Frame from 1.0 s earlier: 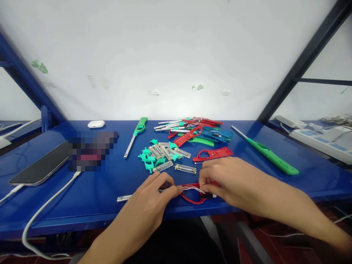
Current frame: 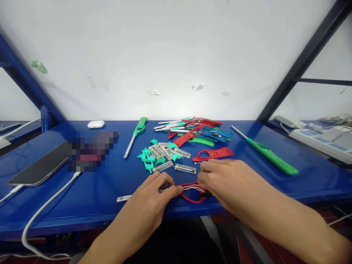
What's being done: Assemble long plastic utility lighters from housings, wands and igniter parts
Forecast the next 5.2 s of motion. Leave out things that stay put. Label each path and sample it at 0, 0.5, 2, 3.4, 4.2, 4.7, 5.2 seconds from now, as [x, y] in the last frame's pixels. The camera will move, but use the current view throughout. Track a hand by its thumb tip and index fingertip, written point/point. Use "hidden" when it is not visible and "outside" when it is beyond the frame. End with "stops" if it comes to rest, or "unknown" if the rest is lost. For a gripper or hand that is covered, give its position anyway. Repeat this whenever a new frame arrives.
left hand: [165, 192]/[185, 191] [165, 192]/[185, 190] [163, 191]/[185, 189] [172, 190]/[181, 194] [172, 190]/[182, 192] [172, 189]/[181, 192] [173, 188]/[183, 183]
right hand: [212, 188]/[203, 192] [210, 188]/[204, 193] [215, 188]/[209, 194] [217, 197]/[206, 187] [215, 201]/[207, 194] [214, 202]/[209, 193] [223, 194]/[218, 188]

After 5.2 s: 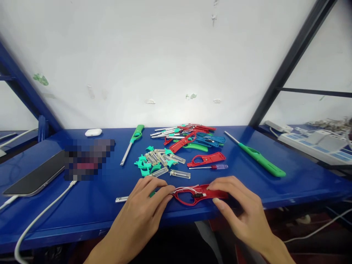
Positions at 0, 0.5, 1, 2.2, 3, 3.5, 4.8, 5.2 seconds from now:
left hand: [168, 194]/[177, 189] [158, 180]/[163, 178] [150, 162]/[150, 168] [178, 190]/[184, 191] [174, 188]/[189, 189] [175, 186]/[190, 189] [181, 190]/[188, 195] [181, 189]/[190, 192]
right hand: [215, 198]/[211, 192] [214, 192]/[210, 185] [212, 192]/[209, 187] [199, 194]/[199, 195] [200, 199]/[197, 197] stops

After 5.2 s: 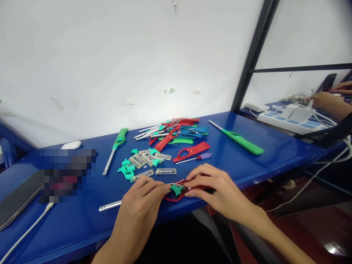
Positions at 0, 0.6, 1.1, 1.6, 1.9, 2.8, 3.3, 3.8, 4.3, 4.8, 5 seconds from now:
red lighter housing with metal wand: [171, 193] [171, 193] [172, 194] [172, 192] [171, 191] [179, 187] [184, 186] [182, 191] [172, 189] [169, 191] [168, 191]
green plastic trigger: [176, 190] [177, 190] [178, 190] [179, 190] [179, 190] [182, 187] [185, 187] [184, 188] [179, 188] stops
left hand: [165, 188]/[174, 189] [158, 185]/[175, 184] [159, 193]/[178, 185] [164, 200]/[179, 183] [159, 198]/[180, 186] [179, 188]/[176, 193] [181, 188]/[177, 191] [178, 187]/[180, 189] [159, 191]/[166, 185] [154, 191]/[162, 193] [154, 191]/[163, 193]

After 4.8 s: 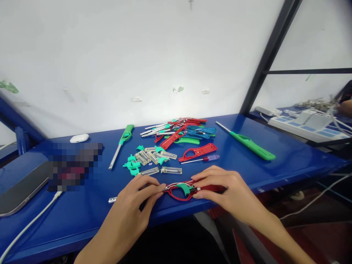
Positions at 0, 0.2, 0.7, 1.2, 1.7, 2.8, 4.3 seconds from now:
left hand: [159, 188]/[167, 192] [160, 189]/[169, 192] [158, 190]/[168, 189] [158, 190]/[168, 187] [158, 191]/[168, 189] [158, 192]/[168, 188] [150, 160]/[150, 166]
right hand: [194, 195]/[191, 190] [194, 194]/[191, 187] [200, 180]/[195, 166] [207, 169]/[201, 167] [207, 169]/[201, 170] [205, 171]/[200, 173] [174, 165]/[173, 165]

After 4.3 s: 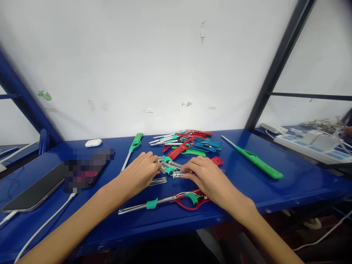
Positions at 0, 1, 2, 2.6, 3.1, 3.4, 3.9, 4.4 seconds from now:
red lighter housing with metal wand: [180, 198] [180, 198] [180, 198] [180, 198] [180, 198] [180, 198] [196, 199] [196, 199]
clear plastic fuel tank: [181, 175] [187, 171] [189, 170] [189, 171] [190, 175] [192, 167] [215, 182] [211, 190]
left hand: [159, 169]/[158, 174] [170, 164]/[172, 166] [171, 164]/[166, 171] [172, 167]/[160, 184] [172, 176]/[164, 194] [169, 164]/[171, 173] [194, 188]/[199, 193] [194, 186]/[198, 193]
right hand: [182, 175]/[182, 175] [186, 173]/[183, 168] [190, 174]/[184, 168] [193, 173]/[185, 167] [196, 172]/[185, 170] [199, 167]/[190, 164] [218, 168]/[234, 189] [208, 173]/[229, 186]

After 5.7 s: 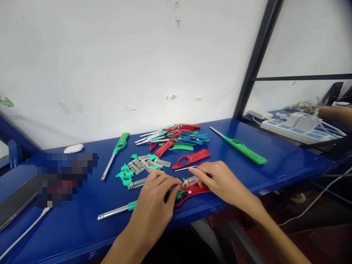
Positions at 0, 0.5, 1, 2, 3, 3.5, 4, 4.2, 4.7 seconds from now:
clear plastic fuel tank: [192, 180] [192, 181] [191, 183] [192, 183] [192, 182] [191, 183] [194, 184] [195, 184] [196, 187]
left hand: [178, 183]/[184, 187] [178, 184]/[184, 187] [179, 184]/[185, 188] [180, 186]/[186, 189] [179, 185]/[184, 190] [179, 186]/[184, 191] [181, 185]/[186, 186] [180, 186]/[187, 184] [186, 196]/[191, 194]

